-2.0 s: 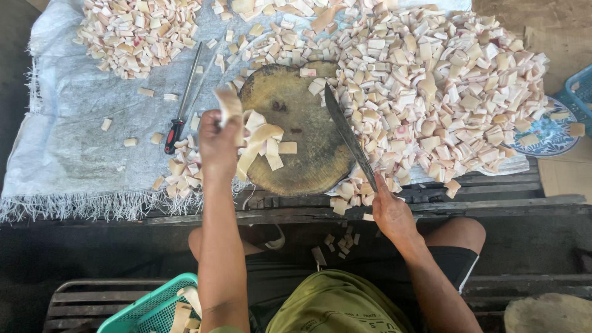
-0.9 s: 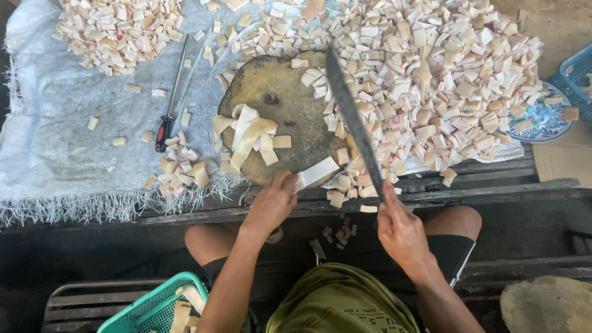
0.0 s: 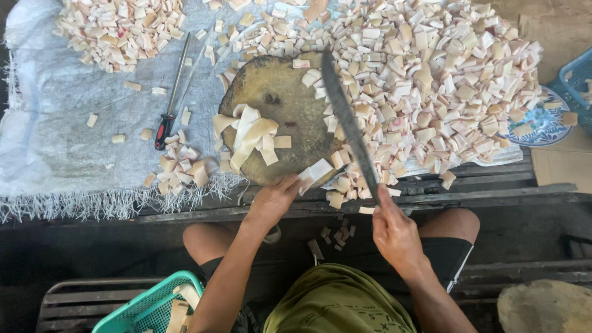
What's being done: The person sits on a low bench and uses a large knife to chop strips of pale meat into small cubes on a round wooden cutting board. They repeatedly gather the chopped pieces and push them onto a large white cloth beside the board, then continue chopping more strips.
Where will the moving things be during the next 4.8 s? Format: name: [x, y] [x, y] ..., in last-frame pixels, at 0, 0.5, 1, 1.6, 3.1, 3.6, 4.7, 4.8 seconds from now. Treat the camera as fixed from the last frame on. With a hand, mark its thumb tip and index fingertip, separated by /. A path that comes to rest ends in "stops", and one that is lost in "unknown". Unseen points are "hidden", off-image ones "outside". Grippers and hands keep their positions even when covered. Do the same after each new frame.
large knife: [356, 141] [361, 135] [342, 151] [335, 185] [357, 141] [354, 137] [342, 144] [328, 164]
long pale meat strip: [251, 139] [251, 139] [251, 139] [257, 137] [315, 165] [320, 162] [309, 170] [305, 173]
left hand: [288, 195]/[300, 180] [297, 185]/[304, 177] [296, 184]/[302, 176] [256, 158]/[247, 148] [297, 181]/[303, 171] [306, 178]/[308, 158] [285, 192]/[287, 182] [281, 194]/[287, 186]
right hand: [379, 213]/[386, 188] [378, 219]/[390, 197] [362, 230]/[371, 201] [365, 240]/[364, 209] [381, 212]/[387, 184] [372, 212]/[379, 186] [367, 214]/[371, 189] [357, 223]/[355, 194]

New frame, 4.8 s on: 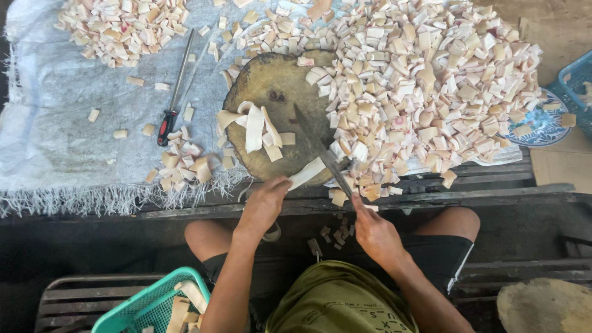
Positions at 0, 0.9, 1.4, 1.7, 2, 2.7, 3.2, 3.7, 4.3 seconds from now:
large knife: [330, 164] [328, 164] [336, 153] [319, 170] [336, 176] [346, 149] [353, 154] [334, 162] [350, 145]
pale meat strip: [253, 128] [253, 128] [253, 128] [253, 128] [263, 132] [250, 122] [314, 169] [304, 173] [314, 169]
left hand: [283, 193]/[289, 185] [291, 184]/[299, 177] [296, 179]/[302, 177] [296, 173]/[292, 165] [262, 154]/[247, 137] [250, 120]/[249, 120] [295, 173]/[293, 165] [281, 189]/[280, 172] [296, 180]/[296, 168]
right hand: [359, 222]/[357, 194] [356, 226]/[355, 195] [364, 223]/[365, 193] [353, 233]/[354, 204] [367, 245]/[369, 214] [372, 199]/[371, 175] [375, 206]/[376, 181] [361, 226]/[361, 195] [375, 213]/[379, 187]

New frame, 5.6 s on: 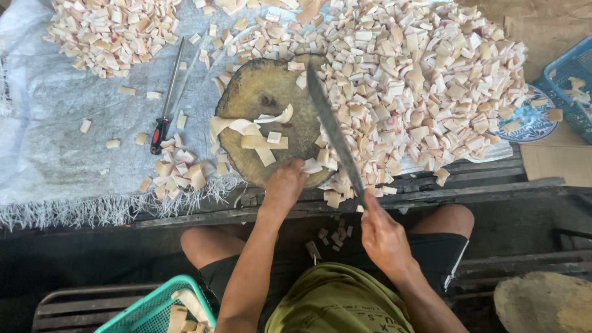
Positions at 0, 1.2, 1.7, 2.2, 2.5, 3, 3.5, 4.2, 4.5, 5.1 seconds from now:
large knife: [340, 143] [336, 148] [353, 140] [339, 146] [323, 161] [320, 170] [326, 182] [335, 156] [345, 149] [372, 125]
pale meat strip: [265, 142] [237, 128] [318, 162] [310, 167] [309, 169] [305, 170] hidden hidden hidden hidden
pale meat strip: [263, 153] [263, 153] [263, 153] [263, 153] [263, 153] [263, 153] [257, 136] [260, 138] [251, 138] [298, 167]
left hand: [306, 174]/[302, 165] [247, 126]/[239, 120] [301, 175]/[304, 168] [291, 181]/[294, 173] [292, 180]/[297, 174] [293, 177]/[298, 173] [278, 159]/[261, 147] [261, 149]/[248, 139] [260, 152]/[250, 132] [285, 184]/[284, 167]
right hand: [369, 219]/[373, 193] [366, 201]/[364, 176] [372, 205]/[379, 179] [368, 209]/[369, 185] [357, 223]/[354, 196] [352, 231]/[348, 202] [360, 238]/[358, 210] [365, 209]/[363, 184] [373, 205]/[373, 181] [380, 213]/[394, 194]

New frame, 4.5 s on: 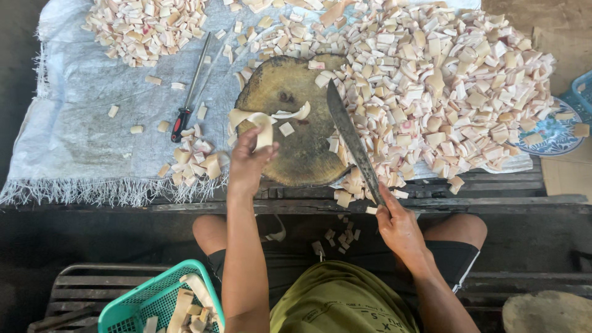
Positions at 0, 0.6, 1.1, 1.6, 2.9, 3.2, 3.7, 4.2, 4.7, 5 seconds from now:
large knife: [356, 151] [384, 128] [362, 132] [338, 148] [345, 166] [343, 159] [360, 138] [355, 136] [349, 135] [329, 166]
pale meat strip: [264, 132] [308, 166] [316, 165] [319, 162] hidden hidden hidden hidden hidden hidden
thin curled meat strip: [295, 114] [295, 114] [295, 114] [295, 114] [294, 107] [275, 98] [319, 162] [314, 166] [310, 166] [306, 168]
left hand: [271, 148]/[262, 129] [293, 182]/[294, 165] [302, 180]/[302, 167] [308, 175]/[307, 162] [283, 125]/[278, 106] [276, 99]/[274, 96] [298, 178]/[303, 169] [297, 180]/[300, 170] [299, 181]/[300, 174] [299, 183]/[298, 177]
right hand: [381, 208]/[383, 184] [388, 217]/[403, 198] [377, 217]/[386, 194] [363, 225]/[366, 197] [374, 222]/[373, 196] [369, 210]/[367, 183] [384, 212]/[390, 187] [379, 213]/[385, 188] [372, 215]/[378, 194] [360, 225]/[359, 197]

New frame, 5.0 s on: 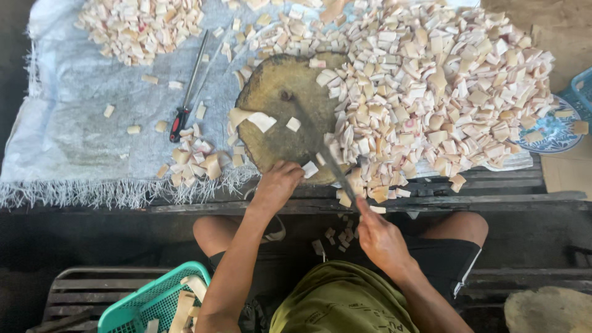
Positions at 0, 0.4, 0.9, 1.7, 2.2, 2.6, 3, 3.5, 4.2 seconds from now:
large knife: [333, 166] [320, 173] [341, 183] [352, 152] [343, 156] [331, 165] [341, 152] [337, 159] [356, 132]
wide twisted meat strip: [252, 117] [252, 117] [261, 114] [327, 173] [325, 172] [320, 176] [318, 176] [313, 175] [312, 175]
left hand: [302, 184]/[301, 178] [281, 164]/[282, 154] [249, 119]/[249, 106] [308, 176]/[309, 168] [303, 181]/[307, 168] [300, 178]/[296, 159] [296, 179]/[291, 168] [294, 182]/[289, 169] [300, 177]/[294, 171]
right hand: [365, 226]/[364, 198] [353, 230]/[350, 201] [372, 229]/[369, 200] [380, 209]/[380, 183] [372, 218]/[373, 191] [359, 225]/[360, 197] [370, 216]/[372, 190] [364, 219]/[366, 192] [378, 221]/[388, 199]

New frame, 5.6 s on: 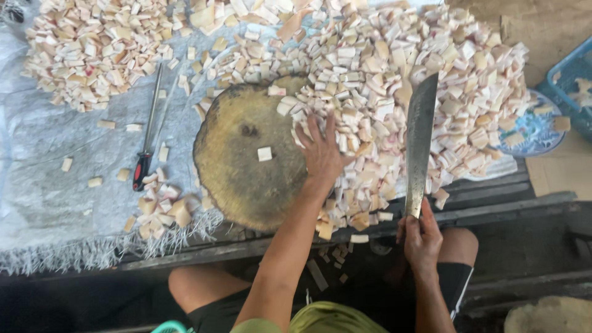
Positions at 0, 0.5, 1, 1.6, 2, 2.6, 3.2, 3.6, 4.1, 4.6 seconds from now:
large knife: [418, 162] [416, 161] [314, 164] [304, 147] [304, 147] [304, 147] [304, 147] [304, 147] [322, 152] [323, 168]
thick pale meat strip: hidden hidden hidden hidden [169, 228] [120, 229] [57, 233] [196, 193] [286, 204] [286, 207]
bunch of pinkish meat strips: hidden hidden hidden [153, 199] [147, 193] [149, 203] [160, 144] [211, 174] stops
handful of chopped meat cubes: [316, 120] [290, 58] hidden hidden hidden hidden hidden hidden hidden hidden
left hand: [350, 156]/[327, 112] [299, 80]/[287, 44] [265, 143]/[261, 133] [180, 211]/[171, 204] [162, 232]/[167, 227] [127, 229]/[128, 224] [78, 233]/[83, 235] [194, 208]/[204, 198] [278, 220]/[284, 212] [273, 227]/[267, 201]
right hand: [411, 217]/[424, 197] [413, 215]/[424, 195] [331, 199]/[330, 174] [199, 214]/[190, 202] [150, 200]/[142, 189] [162, 205]/[145, 197] [160, 153]/[163, 136] [263, 168]/[270, 151] [329, 174]/[345, 154] [339, 220]/[343, 210]

